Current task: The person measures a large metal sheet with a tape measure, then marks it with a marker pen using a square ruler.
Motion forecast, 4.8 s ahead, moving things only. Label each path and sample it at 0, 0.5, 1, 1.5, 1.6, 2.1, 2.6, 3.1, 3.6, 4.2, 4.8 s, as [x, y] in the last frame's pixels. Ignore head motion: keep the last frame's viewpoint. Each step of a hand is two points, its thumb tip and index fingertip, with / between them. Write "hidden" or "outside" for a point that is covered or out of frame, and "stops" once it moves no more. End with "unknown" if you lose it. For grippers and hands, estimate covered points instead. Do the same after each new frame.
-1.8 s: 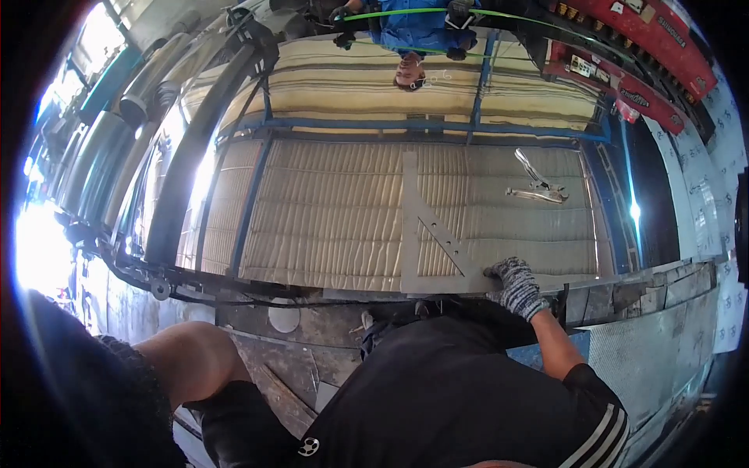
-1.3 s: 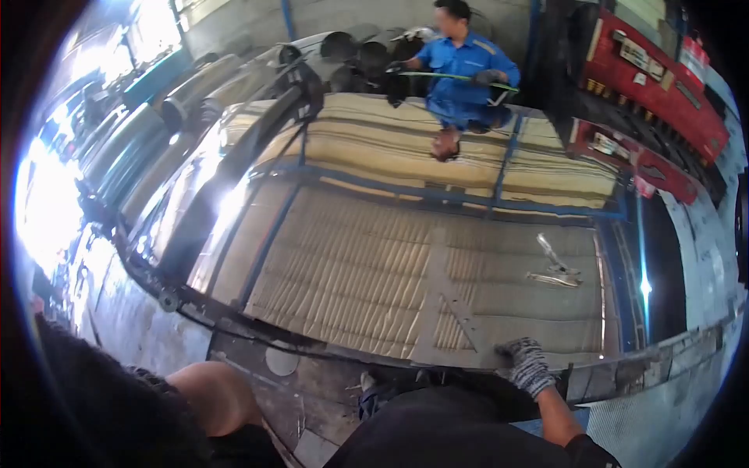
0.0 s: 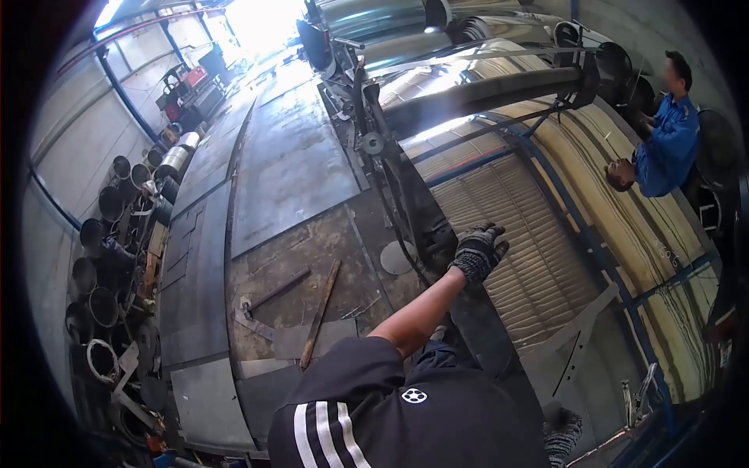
left hand: [506, 243]/[501, 229] [501, 258]/[498, 239] [501, 258]/[499, 239] [501, 259]/[499, 240] [501, 259]/[499, 239] [503, 259]/[503, 241] [505, 260]/[504, 241] [504, 261]/[504, 244] [504, 263]/[503, 245] [502, 264]/[502, 246] [496, 265]/[497, 251]

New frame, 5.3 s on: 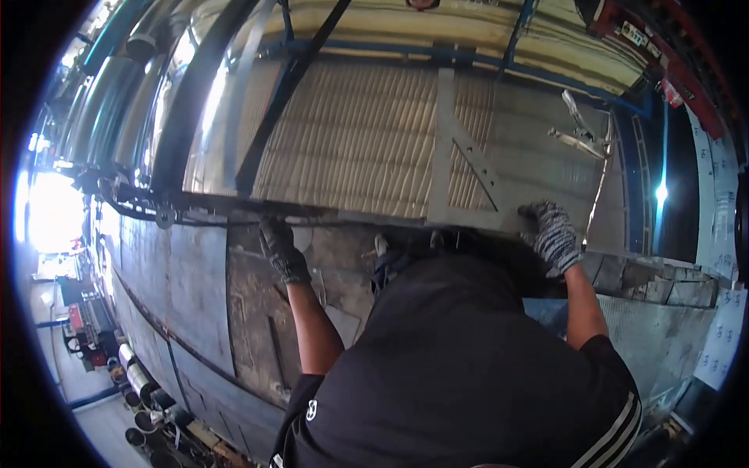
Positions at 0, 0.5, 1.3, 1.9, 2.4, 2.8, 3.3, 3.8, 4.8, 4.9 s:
metal triangular square ruler: [465, 164] [464, 167] [457, 166] [456, 169] [454, 170] [456, 169] [450, 170] [452, 170] [447, 167] [447, 167]
long flat metal straightedge: [240, 99] [349, 123] [363, 144] stops
left hand: [270, 224]/[267, 216] [357, 261]/[346, 258] [436, 237]/[444, 232] [428, 229]/[435, 231] [427, 231]/[426, 224] [427, 227]/[432, 225] [421, 227]/[420, 220] [425, 231]/[432, 227] [419, 232]/[425, 217] [419, 232]/[424, 218]

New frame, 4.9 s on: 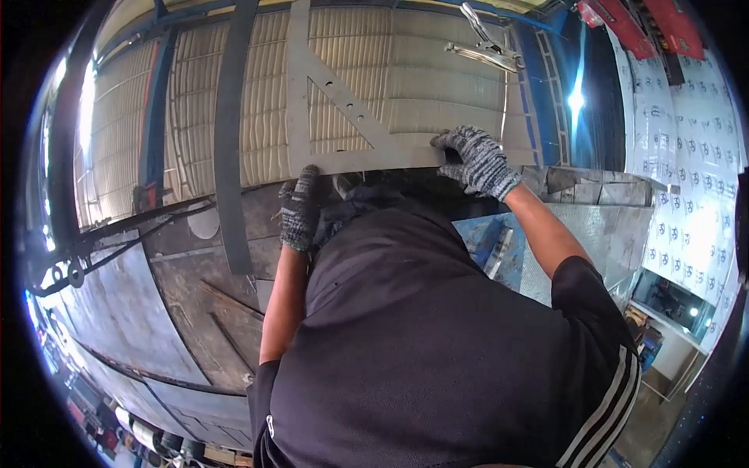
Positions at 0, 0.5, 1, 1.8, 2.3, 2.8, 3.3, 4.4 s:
metal triangular square ruler: [332, 109] [331, 109] [332, 109] [331, 112] [339, 105] [347, 105] stops
long flat metal straightedge: [231, 91] [231, 91] [231, 91] [231, 91] [229, 102] [260, 38] [281, 70] [292, 67]
left hand: [317, 190]/[319, 173] [318, 191]/[314, 172] [325, 188]/[317, 172] [313, 175]/[321, 177] [235, 234]/[226, 216] [262, 220]/[266, 200] [292, 206]/[301, 197] [311, 211]/[313, 196]
right hand: [445, 169]/[442, 140] [444, 169]/[439, 139] [445, 170]/[440, 141] [434, 171]/[425, 140] [443, 168]/[437, 141] [449, 168]/[441, 146] stops

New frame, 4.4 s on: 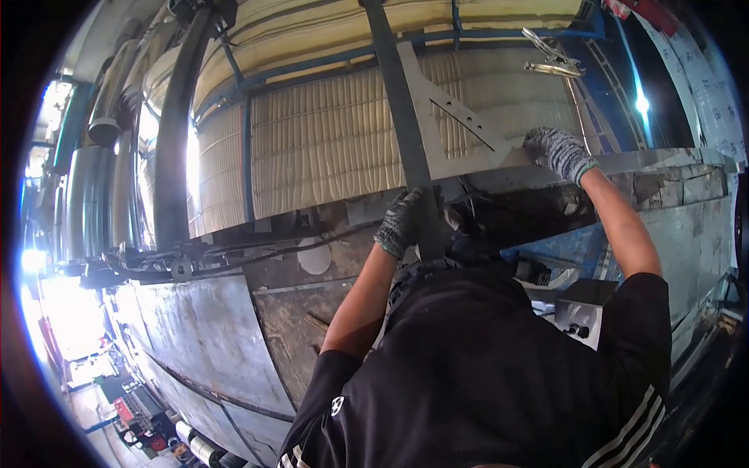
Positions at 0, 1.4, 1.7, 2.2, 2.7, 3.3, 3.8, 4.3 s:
long flat metal straightedge: [399, 99] [395, 80] [400, 92] [399, 111] [396, 82] [396, 82] [396, 82] [401, 97]
silver locking pliers: [552, 55] [552, 55] [552, 55] [541, 50] [565, 71] [309, 208] [341, 246] [371, 240]
left hand: [433, 209]/[433, 198] [421, 195]/[436, 191] [429, 207]/[432, 195] [399, 198]/[408, 199] [362, 229]/[363, 222] [284, 162]/[351, 146] [366, 199]/[370, 196] [380, 187]/[401, 163]
right hand: [540, 161]/[531, 144] [539, 163]/[531, 146] [545, 115]/[541, 104] [537, 52]/[546, 58] [563, 73]/[574, 74] [358, 232]/[351, 203] [337, 245]/[329, 235] [370, 244]/[359, 247]

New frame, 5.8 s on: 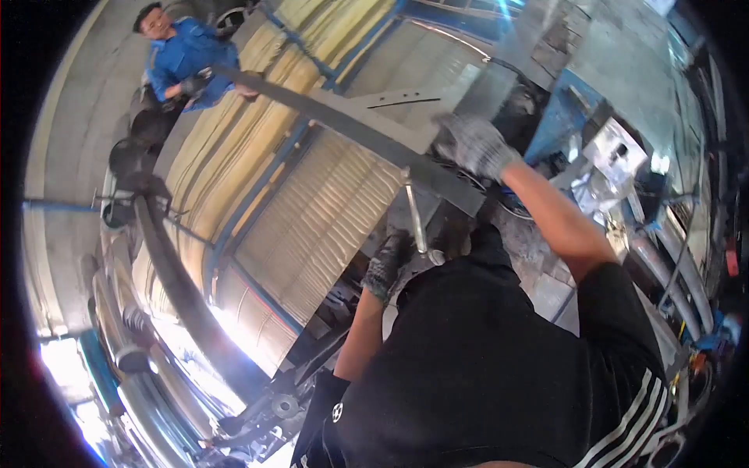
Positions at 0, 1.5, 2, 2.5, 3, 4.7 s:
metal triangular square ruler: [398, 109] [700, 219] [640, 177] [646, 177] [646, 177] hidden
left hand: [395, 236]/[406, 232] [406, 281]/[407, 275] [460, 269]/[454, 264] [471, 282]/[461, 281] [375, 334]/[382, 331] [324, 443]/[310, 444]
right hand: [440, 142]/[436, 125] [702, 225]/[702, 219] [640, 162]/[645, 154] [615, 211]/[615, 205] [549, 195]/[545, 190] [355, 209]/[354, 212]

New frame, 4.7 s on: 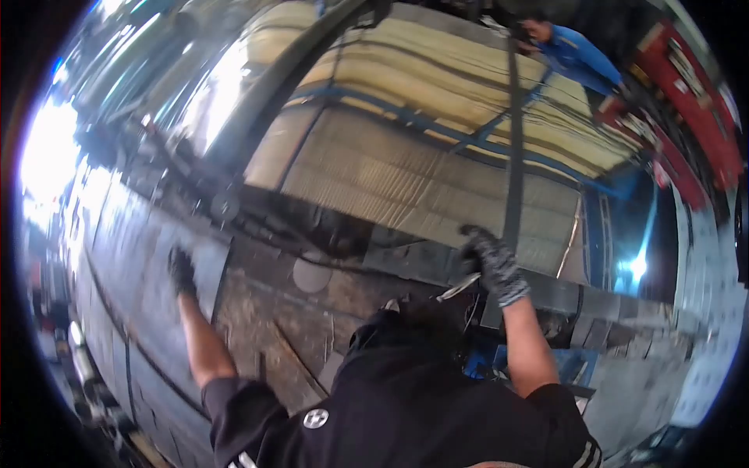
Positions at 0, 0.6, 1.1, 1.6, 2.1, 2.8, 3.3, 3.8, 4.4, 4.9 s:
black plasma cutting torch with cable: hidden [153, 182] [160, 143] [181, 124] [57, 119] [70, 249] [122, 297] [223, 230] [449, 286] [521, 340]
left hand: [185, 257]/[179, 242] [134, 208]/[132, 197] [161, 163]/[166, 152] [168, 163]/[170, 151] [72, 117]/[72, 101] [57, 241]/[43, 216] [120, 263]/[90, 249] [229, 237]/[193, 212] [408, 377]/[411, 361] [468, 416]/[469, 399]
right hand: [476, 236]/[466, 232] [303, 251]/[300, 239] [184, 203]/[202, 188] [167, 199]/[177, 184] [141, 196]/[145, 171] [291, 303]/[284, 288] [184, 184]/[193, 205] [229, 290]/[238, 245] [439, 330]/[437, 298] [538, 366]/[504, 361]

